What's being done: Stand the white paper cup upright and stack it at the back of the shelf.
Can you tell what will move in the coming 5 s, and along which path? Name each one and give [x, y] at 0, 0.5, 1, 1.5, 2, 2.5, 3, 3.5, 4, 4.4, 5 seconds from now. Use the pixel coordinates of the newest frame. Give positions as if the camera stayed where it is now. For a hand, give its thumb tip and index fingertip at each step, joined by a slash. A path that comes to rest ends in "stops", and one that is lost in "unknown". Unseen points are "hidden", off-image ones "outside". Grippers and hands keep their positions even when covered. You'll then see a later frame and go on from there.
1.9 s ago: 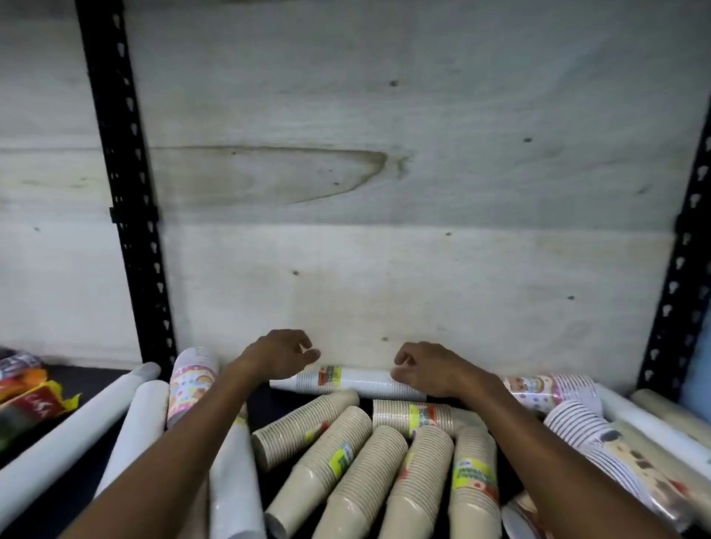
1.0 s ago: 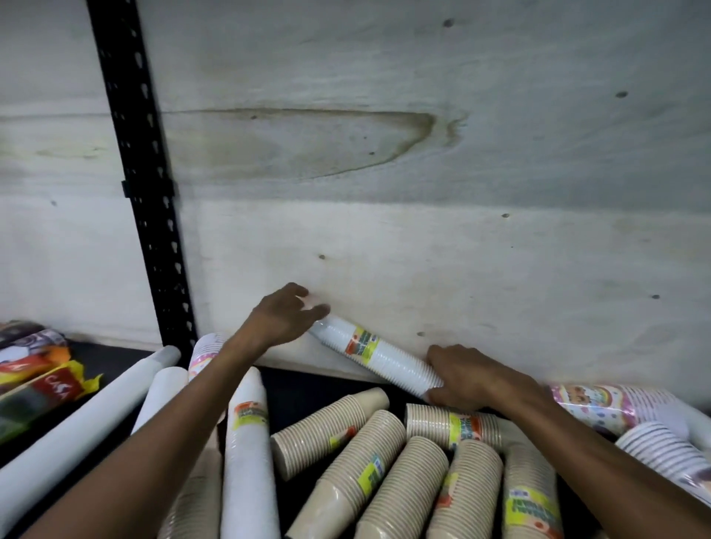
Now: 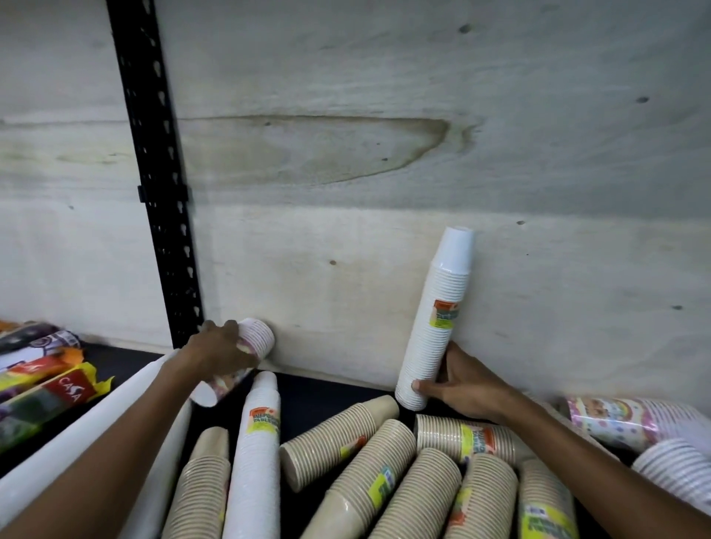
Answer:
white paper cup stack: [435, 318] [422, 326] [423, 327] [423, 327] [422, 327] [421, 327] [418, 326] [415, 324] [401, 320] [398, 322] [397, 330]
pink patterned cup stack: [234, 361] [285, 350] [306, 365] [341, 369] [361, 362] [358, 362] [359, 362] [356, 363] [337, 363] [335, 371] [335, 371]
left hand: [261, 361]/[232, 333] [305, 341]/[279, 324] [316, 381]/[324, 340] [330, 377]/[334, 333] [340, 371]/[344, 324] [358, 385]/[347, 347] [361, 400]/[349, 356] [363, 389]/[347, 360] [341, 391]/[326, 359] [326, 379]/[297, 345] [290, 396]/[257, 399]
right hand: [409, 387]/[424, 344] [408, 393]/[424, 355] [405, 392]/[425, 354] [404, 375]/[424, 350] [408, 382]/[426, 347] [405, 384]/[425, 351] [403, 388]/[425, 355] [398, 391]/[419, 352] [388, 388]/[413, 359] [391, 386]/[421, 386] [359, 394]/[386, 394]

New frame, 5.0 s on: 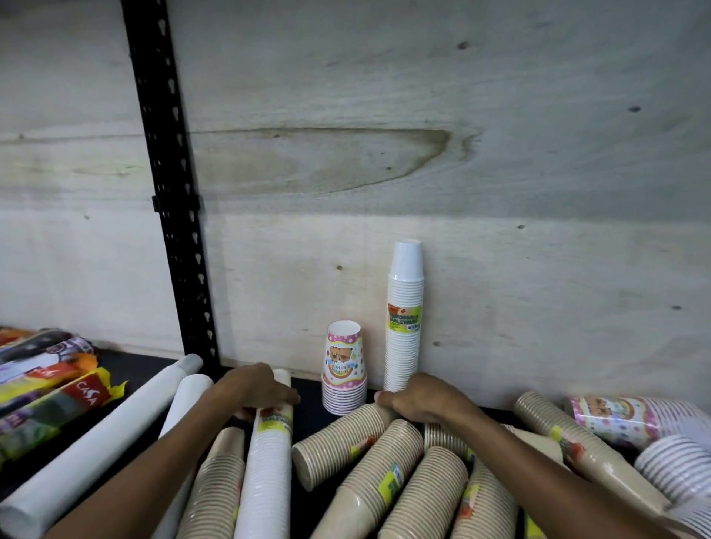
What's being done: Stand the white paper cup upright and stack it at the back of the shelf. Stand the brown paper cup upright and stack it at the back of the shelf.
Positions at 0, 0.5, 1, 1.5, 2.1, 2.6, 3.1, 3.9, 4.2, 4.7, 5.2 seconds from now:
white paper cup stack: [270, 458] [269, 426] [290, 358] [300, 350] [304, 325] [300, 321] [304, 313] stops
brown paper cup stack: [343, 442] [351, 440] [408, 388] [447, 382] [451, 368] [444, 366] [438, 365] stops
white paper cup stack: [184, 409] [184, 409] [184, 409] [184, 409] [184, 409] [184, 409] [184, 409] [184, 409] [163, 502] [154, 439] [178, 381]
brown paper cup stack: [372, 480] [372, 480] [372, 480] [372, 480] [372, 480] [372, 480] [372, 480] [372, 480] [351, 492] [355, 473] [362, 401]
left hand: [299, 398]/[267, 401] [294, 337]/[276, 332] [302, 284]/[275, 265] [313, 292]/[284, 267] [322, 301]/[292, 278] [309, 364]/[294, 331] [311, 356]/[301, 325] [221, 425]/[167, 428] [212, 494]/[184, 408] [166, 459]/[145, 376] [160, 376]/[154, 288]
right hand: [367, 395]/[393, 396] [379, 392]/[388, 392] [426, 342]/[438, 350] [450, 332]/[469, 347] [422, 330]/[467, 320] [439, 395]/[448, 381] [417, 389]/[447, 376] [362, 478]/[347, 446] [374, 507]/[330, 469] [372, 498]/[336, 455] [354, 413]/[353, 377]

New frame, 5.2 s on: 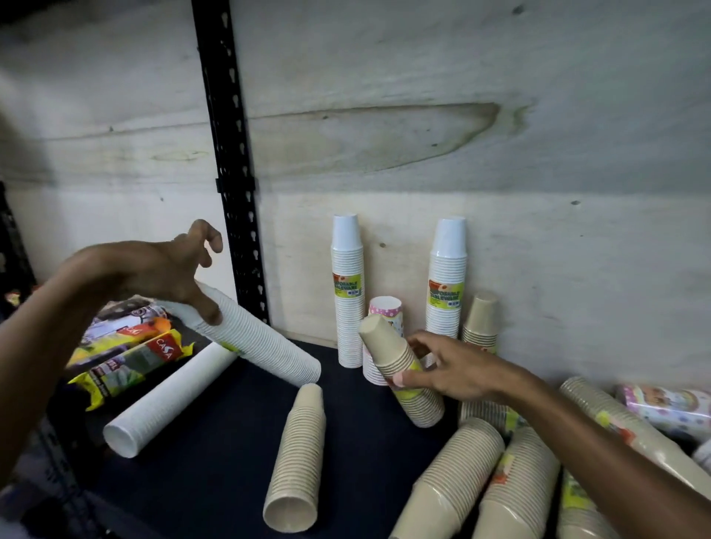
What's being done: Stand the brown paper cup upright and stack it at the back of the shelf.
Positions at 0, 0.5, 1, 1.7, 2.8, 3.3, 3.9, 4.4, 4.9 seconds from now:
white paper cup stack: [242, 332] [293, 301] [303, 300] [303, 289] [310, 278] stops
brown paper cup stack: [401, 371] [391, 355] [388, 363] [383, 354] stops
white paper cup stack: [176, 396] [176, 396] [176, 396] [176, 396] [176, 396] [180, 383] [182, 373] [237, 283] [248, 283]
left hand: [226, 330]/[221, 256] [308, 268]/[274, 230] [322, 326]/[295, 287] [322, 337]/[305, 304] [271, 323]/[255, 304] unknown
right hand: [393, 379]/[393, 347] [381, 363]/[389, 333] [375, 400]/[388, 359] [373, 385]/[390, 363] [409, 370]/[432, 350] [439, 267]/[489, 258] [420, 277]/[457, 271] stops

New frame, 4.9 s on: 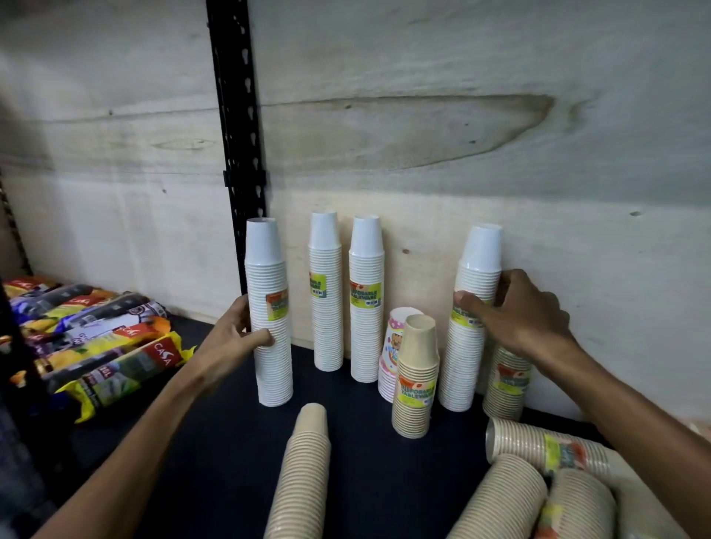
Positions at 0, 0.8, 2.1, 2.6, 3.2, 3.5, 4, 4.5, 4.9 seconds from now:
white paper cup stack: [470, 318] [479, 306] [348, 307] [351, 313] stops
white paper cup stack: [366, 299] [366, 299] [366, 299] [366, 299] [366, 299] [366, 299] [373, 296] [372, 295] [370, 284]
white paper cup stack: [269, 312] [283, 312] [295, 305] [303, 302] stops
left hand: [277, 339]/[274, 299] [290, 344]/[285, 307] [306, 344]/[301, 302] [312, 352]/[314, 314] [313, 361]/[313, 318] [311, 367]/[319, 325] stops
right hand: [454, 291]/[490, 283] [462, 278]/[494, 271] [331, 282]/[361, 270] [339, 291]/[368, 282] [340, 289]/[375, 273] [381, 277]/[394, 264] [376, 298]/[370, 288] [374, 309]/[383, 310] [330, 295]/[353, 302]

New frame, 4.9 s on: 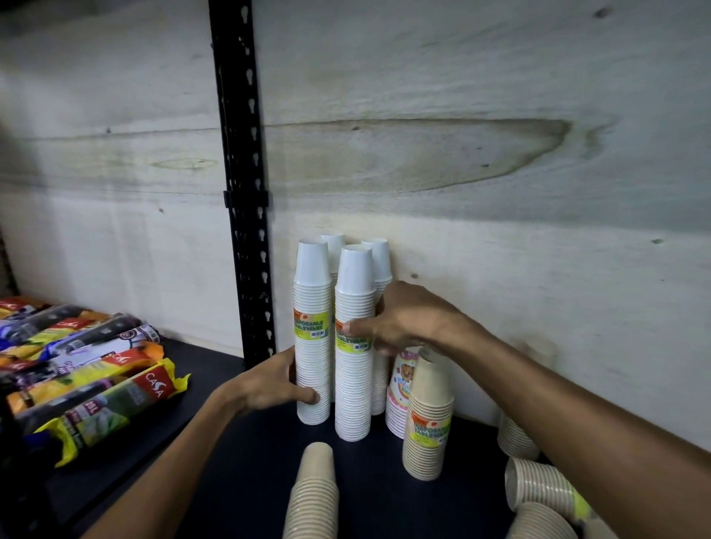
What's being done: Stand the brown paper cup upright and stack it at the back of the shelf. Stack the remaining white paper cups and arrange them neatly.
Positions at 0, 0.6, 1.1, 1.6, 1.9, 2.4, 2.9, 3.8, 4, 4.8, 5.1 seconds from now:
white paper cup stack: [381, 311] [381, 311] [377, 325] stops
brown paper cup stack: [561, 495] [561, 495] [561, 495] [561, 495] [561, 495] [561, 495] [561, 495] [600, 509] [590, 504] [622, 430] [615, 429]
brown paper cup stack: [686, 492] [686, 492] [686, 492] [686, 492] [686, 492] [686, 492] [686, 492] [691, 513] [679, 506] [662, 425] [636, 426]
left hand: [316, 400]/[325, 357] [314, 401]/[323, 356] [315, 405]/[324, 356] [316, 406]/[323, 360] [315, 407]/[324, 361] [296, 409]/[304, 342] [304, 373]/[294, 325] [655, 529]/[638, 472] outside/[641, 479] [639, 434]/[671, 369] [623, 429]/[642, 367]
right hand: [337, 325]/[361, 331] [352, 331]/[377, 335] [382, 322]/[385, 316] [367, 317]/[372, 311] [363, 320]/[373, 316] [399, 310]/[413, 293] [519, 311]/[528, 294] outside outside outside/[704, 372] [679, 427]/[665, 374]

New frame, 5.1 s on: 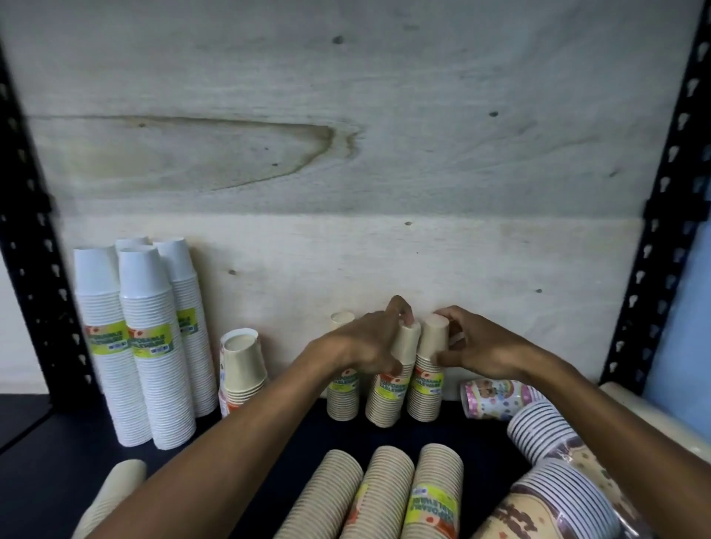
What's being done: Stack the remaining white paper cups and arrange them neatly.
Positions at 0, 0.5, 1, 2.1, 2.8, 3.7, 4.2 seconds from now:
brown paper cup stack: [393, 373] [384, 370] [373, 367] [354, 369] stops
brown paper cup stack: [429, 368] [423, 368] [405, 366] [370, 412] stops
brown paper cup stack: [321, 496] [321, 496] [321, 496] [321, 496] [300, 518] [317, 410] [323, 400]
brown paper cup stack: [433, 495] [433, 495] [433, 495] [433, 495] [425, 529] [428, 425] [393, 394]
left hand: [397, 371]/[408, 321] [392, 354]/[402, 311] [380, 347]/[389, 305] [378, 417]/[364, 370] outside/[283, 524] [345, 382]/[308, 366] [337, 378]/[311, 348]
right hand: [433, 361]/[429, 323] [423, 359]/[426, 330] [406, 358]/[415, 329] [414, 408]/[461, 419] [395, 500]/[427, 480] [427, 422]/[426, 413] [391, 382]/[397, 339]

